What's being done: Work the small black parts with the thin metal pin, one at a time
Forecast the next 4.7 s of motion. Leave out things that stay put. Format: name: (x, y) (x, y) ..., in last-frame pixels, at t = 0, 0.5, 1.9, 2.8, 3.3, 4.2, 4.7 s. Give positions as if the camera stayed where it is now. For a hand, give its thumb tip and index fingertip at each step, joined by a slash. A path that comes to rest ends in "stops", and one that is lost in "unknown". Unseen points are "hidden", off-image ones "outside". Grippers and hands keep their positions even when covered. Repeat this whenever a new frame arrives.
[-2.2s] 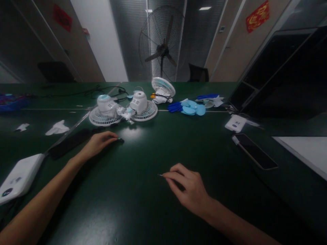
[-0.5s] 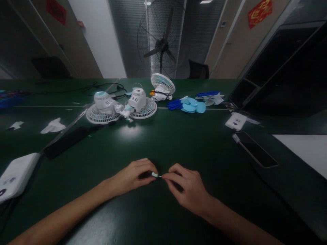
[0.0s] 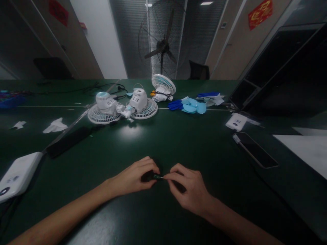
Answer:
thin metal pin with black handle: (170, 180) (169, 179) (174, 170) (175, 171) (175, 172) (174, 172) (173, 175)
small black part: (156, 176) (155, 176) (143, 147) hidden hidden hidden hidden
small black part: hidden hidden hidden hidden (112, 131) (116, 135) (153, 162)
left hand: (155, 182)/(160, 178) (154, 181)/(158, 179) (138, 152)/(142, 147) (107, 134)/(105, 126) (112, 132)/(109, 124) (116, 135)/(115, 128) (143, 164)/(154, 162)
right hand: (171, 181)/(164, 179) (170, 181)/(163, 179) (174, 170)/(168, 167) (174, 171)/(168, 168) (173, 171)/(167, 168) (173, 171)/(167, 169) (172, 173)/(165, 171)

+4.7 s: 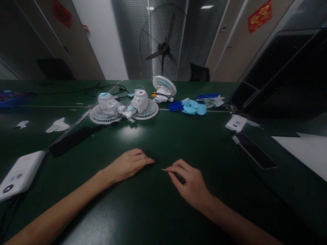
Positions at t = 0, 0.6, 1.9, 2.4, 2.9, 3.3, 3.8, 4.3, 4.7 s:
small black part: (154, 162) (156, 171) (135, 141) hidden hidden hidden hidden hidden hidden
left hand: (144, 164)/(154, 161) (157, 176)/(161, 172) (133, 146)/(137, 142) (112, 135)/(114, 134) (116, 133)/(117, 130) (118, 133)/(118, 129) stops

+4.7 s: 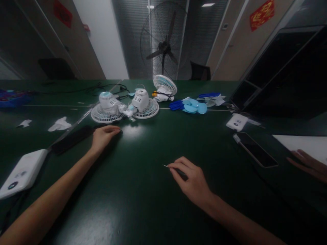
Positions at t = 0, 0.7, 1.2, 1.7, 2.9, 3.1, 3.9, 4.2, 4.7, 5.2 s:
small black part: (120, 131) (153, 163) (158, 168) (159, 170) (158, 171) (159, 172) (161, 173) (137, 140) hidden hidden
left hand: (120, 132)/(119, 129) (152, 165)/(158, 157) (154, 172)/(162, 161) (156, 175)/(160, 167) (152, 169)/(157, 168) (151, 174)/(161, 173) (155, 177)/(163, 175) (133, 143)/(138, 140) (116, 136)/(117, 133) (116, 133)/(116, 132)

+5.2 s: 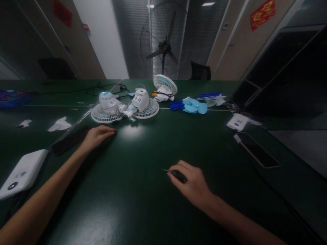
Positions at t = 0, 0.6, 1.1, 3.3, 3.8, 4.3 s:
thin metal pin with black handle: (175, 174) (172, 179) (170, 180) (173, 176) (172, 176) (177, 171)
small black part: (115, 132) (155, 173) (157, 175) (151, 171) (151, 171) hidden
left hand: (116, 134)/(116, 132) (154, 176)/(161, 166) (158, 182)/(164, 172) unknown
right hand: (171, 175)/(169, 173) (170, 177)/(165, 177) (168, 179)/(163, 178) (171, 175)/(166, 174) (171, 176)/(166, 174) (174, 169)/(169, 170)

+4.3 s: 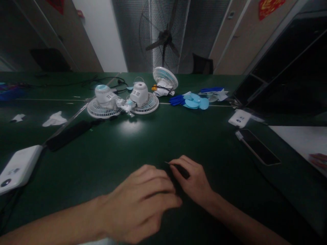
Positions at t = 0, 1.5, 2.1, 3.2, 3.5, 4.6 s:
thin metal pin with black handle: (177, 168) (179, 165) (178, 165) (173, 173) (172, 176) (179, 163)
small black part: hidden (113, 130) (113, 130) (152, 165) (155, 170) hidden
left hand: (156, 231)/(179, 217) (106, 133)/(108, 130) (112, 130)/(111, 128) (151, 168)/(152, 164) (155, 175)/(157, 170) (157, 180)/(167, 172)
right hand: (174, 166)/(169, 167) (176, 165)/(171, 165) (175, 165)/(170, 165) (171, 172)/(168, 173) (170, 174)/(167, 176) (175, 162)/(172, 164)

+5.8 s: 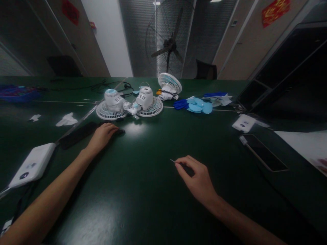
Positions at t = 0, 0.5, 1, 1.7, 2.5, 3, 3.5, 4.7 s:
thin metal pin with black handle: (182, 165) (182, 165) (182, 166) (181, 166) (177, 172) (175, 174) (173, 178) (176, 174)
small black part: (122, 131) (122, 131) (122, 131) (123, 130) (152, 155) (159, 168) (159, 171) (126, 131)
left hand: (119, 131)/(120, 131) (119, 130)/(118, 128) (121, 132)/(120, 131) (121, 133)/(120, 127) (144, 157)/(152, 155) (155, 171)/(164, 160) (157, 175)/(167, 161) (124, 133)/(128, 130)
right hand: (179, 165)/(175, 167) (178, 165)/(175, 167) (178, 166)/(175, 167) (178, 166)/(174, 167) (175, 171)/(171, 170) (173, 174)/(170, 174) (170, 176)/(165, 176) (173, 173)/(169, 172)

